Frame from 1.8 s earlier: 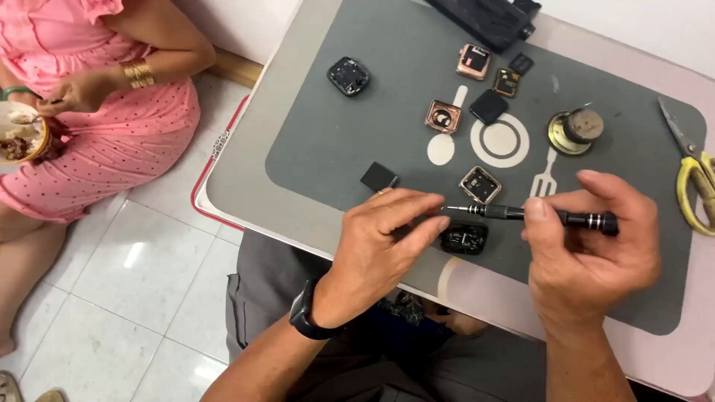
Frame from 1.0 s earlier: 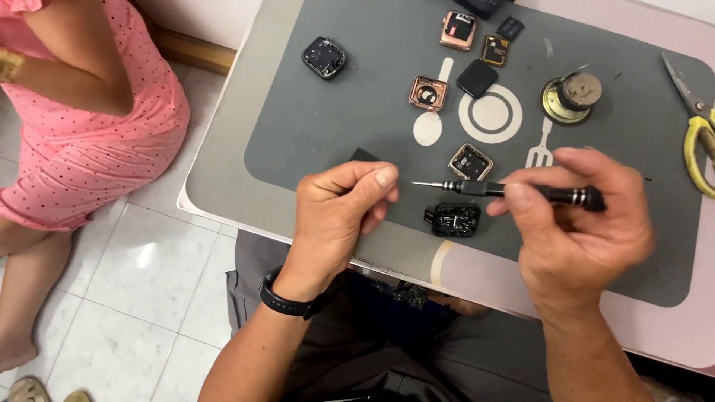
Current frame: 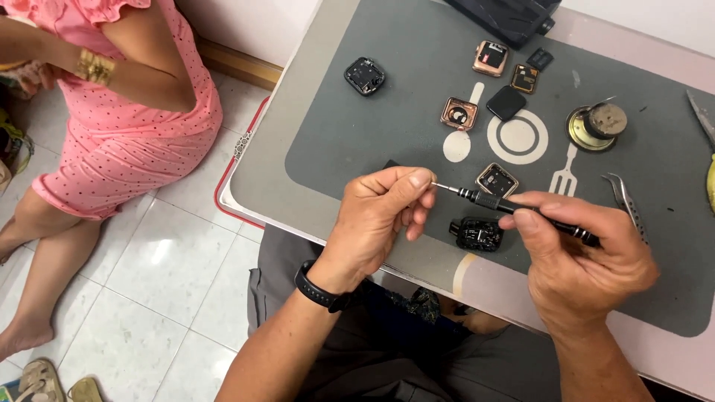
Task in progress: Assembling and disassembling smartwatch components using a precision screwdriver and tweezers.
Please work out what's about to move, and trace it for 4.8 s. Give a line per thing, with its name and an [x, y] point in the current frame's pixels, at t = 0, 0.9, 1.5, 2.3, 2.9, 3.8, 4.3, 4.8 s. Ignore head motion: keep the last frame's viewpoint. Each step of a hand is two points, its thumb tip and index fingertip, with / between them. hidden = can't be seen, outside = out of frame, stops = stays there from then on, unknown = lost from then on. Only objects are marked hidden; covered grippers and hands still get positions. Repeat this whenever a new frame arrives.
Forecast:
black precision screwdriver: [517, 210] [511, 212] [566, 216] [546, 234] [519, 226] hidden hidden [505, 207]
opened black smartwatch body: [478, 233] [478, 233] [478, 233] [483, 223] [484, 222] [480, 221] [466, 222] [474, 219]
left hand: [426, 175]/[434, 191] [426, 172]/[436, 190] [456, 243]/[452, 188] [482, 247]/[482, 200] [480, 250]/[480, 200] [479, 246]/[479, 197] [476, 242]/[477, 201] [475, 241]/[472, 200]
right hand: [520, 205]/[547, 208] [514, 211]/[537, 214] [586, 211]/[618, 211] [559, 223]/[577, 226] [531, 218]/[539, 222] [525, 219]/[521, 223] [483, 215]/[495, 196] [507, 211]/[483, 182]

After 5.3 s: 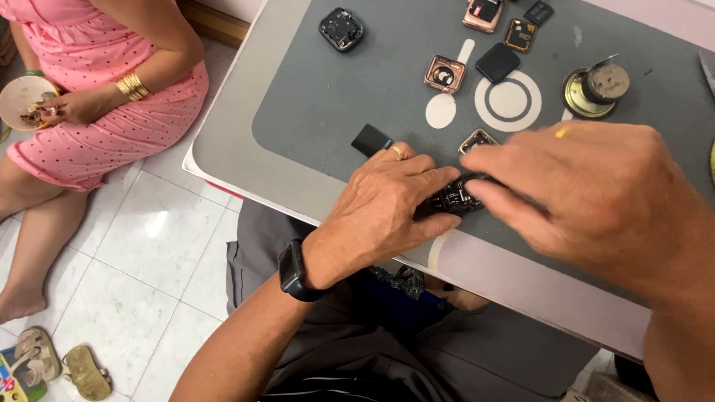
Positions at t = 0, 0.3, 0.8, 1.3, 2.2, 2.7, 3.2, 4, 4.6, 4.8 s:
opened black smartwatch body: [456, 195] [449, 200] [443, 203] [439, 207] [437, 210] [438, 211] [444, 208] [439, 208] [442, 209] [424, 220]
left hand: [456, 219]/[456, 173] [458, 215]/[455, 182] [458, 213]/[432, 205] [467, 212]/[437, 203] [462, 209]/[436, 212] [470, 211]/[440, 202] [466, 217]/[448, 206] [466, 214]/[448, 204] [471, 209]/[447, 203] [466, 221]/[434, 208]
right hand: [475, 176]/[479, 168] [479, 161]/[511, 193] [450, 171]/[523, 187] [511, 187]/[506, 217] [529, 161]/[520, 214] [510, 194]/[449, 195] [488, 178]/[475, 195] [525, 157]/[528, 209] [530, 163]/[531, 207] [471, 200]/[454, 187]

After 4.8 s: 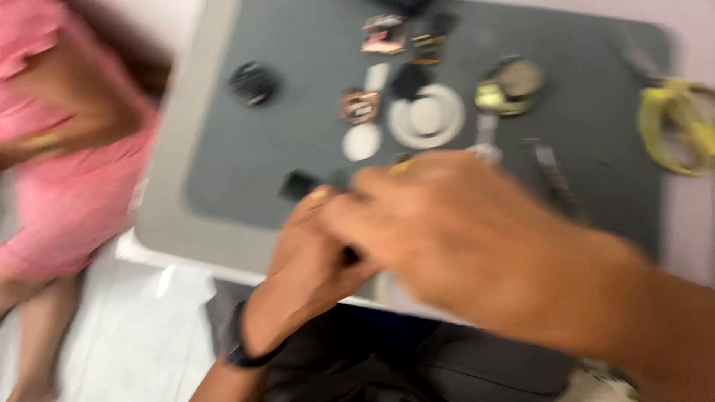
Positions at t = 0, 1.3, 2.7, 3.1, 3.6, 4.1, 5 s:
opened black smartwatch body: [350, 256] [354, 246] [363, 238] [360, 240] [360, 241] [356, 246] [354, 248]
left hand: [393, 247]/[364, 238] [385, 236]/[355, 247] [376, 244]/[356, 241] [384, 241]/[364, 237] stops
right hand: [366, 239]/[347, 229] [382, 211]/[389, 242] [394, 203]/[362, 212] [384, 194]/[410, 232] [379, 195]/[373, 207] [364, 193]/[380, 220] [363, 202]/[366, 222]

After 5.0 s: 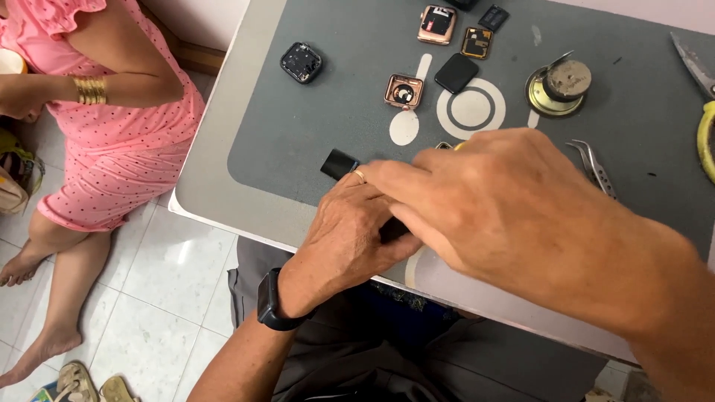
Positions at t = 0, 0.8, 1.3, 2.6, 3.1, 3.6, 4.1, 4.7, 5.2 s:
opened black smartwatch body: [393, 229] [398, 227] [394, 229] [404, 222] [404, 224] [398, 226] [406, 223] [405, 223] [401, 227]
left hand: [420, 222]/[401, 219] [427, 222]/[398, 218] [427, 221]/[394, 229] [413, 228]/[404, 220] [421, 230]/[399, 227] [425, 225]/[401, 221] [416, 232]/[399, 226] [411, 231]/[396, 228] [424, 229]/[431, 196]
right hand: [415, 181]/[417, 200] [462, 201]/[391, 195] [423, 184]/[435, 209] [425, 192]/[424, 204] [429, 183]/[419, 204] [422, 219]/[388, 208] [426, 186]/[419, 199] [420, 195]/[384, 187] [397, 197]/[416, 182]

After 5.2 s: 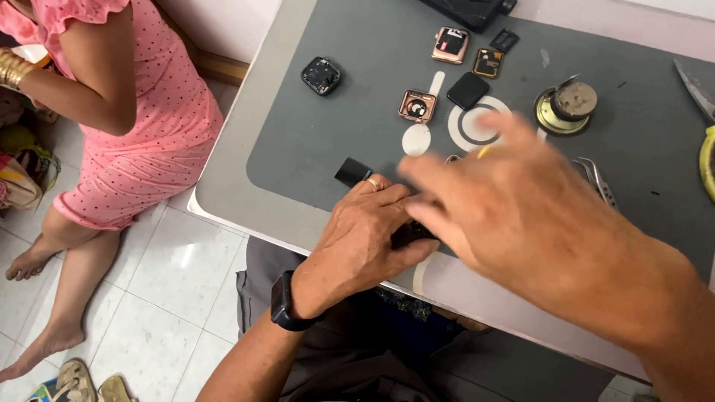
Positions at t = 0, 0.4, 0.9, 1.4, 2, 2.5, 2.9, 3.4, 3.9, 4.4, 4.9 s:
left hand: [433, 234]/[441, 202] [434, 236]/[415, 228] [449, 247]/[425, 228] [416, 232]/[397, 233] [437, 232]/[402, 229] [439, 230]/[425, 226] [439, 233]/[417, 227] [435, 235]/[435, 207] [437, 231]/[425, 220] [438, 229]/[410, 229] [446, 234]/[420, 234]
right hand: [410, 201]/[429, 188] [418, 197]/[440, 192] [428, 233]/[384, 225] [429, 222]/[394, 207] [457, 220]/[393, 210] [444, 193]/[457, 221] [415, 200]/[465, 213] [441, 195]/[395, 188] [448, 184]/[408, 189] [465, 209]/[396, 203] [447, 207]/[419, 210]

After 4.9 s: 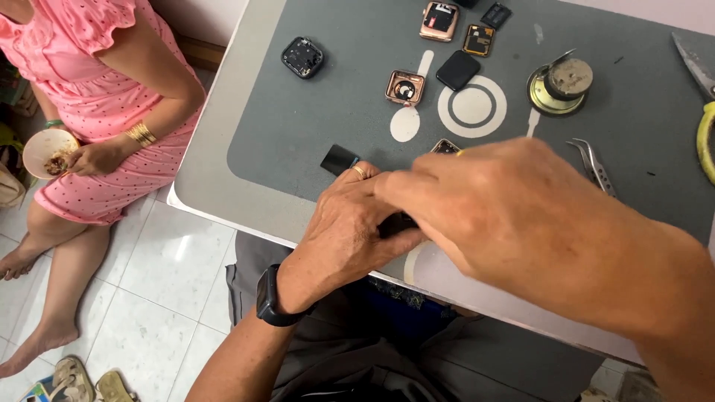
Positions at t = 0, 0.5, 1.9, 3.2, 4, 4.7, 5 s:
left hand: [434, 223]/[407, 223] [429, 222]/[387, 218] [411, 260]/[428, 224] [410, 260]/[428, 221] [406, 247]/[403, 240] [409, 245]/[420, 230] [410, 245]/[421, 225]
right hand: [433, 195]/[403, 198] [464, 213]/[412, 219] [408, 258]/[419, 251] [417, 252]/[410, 260] [400, 245]/[405, 194] [405, 239]/[382, 203] [415, 241]/[389, 199]

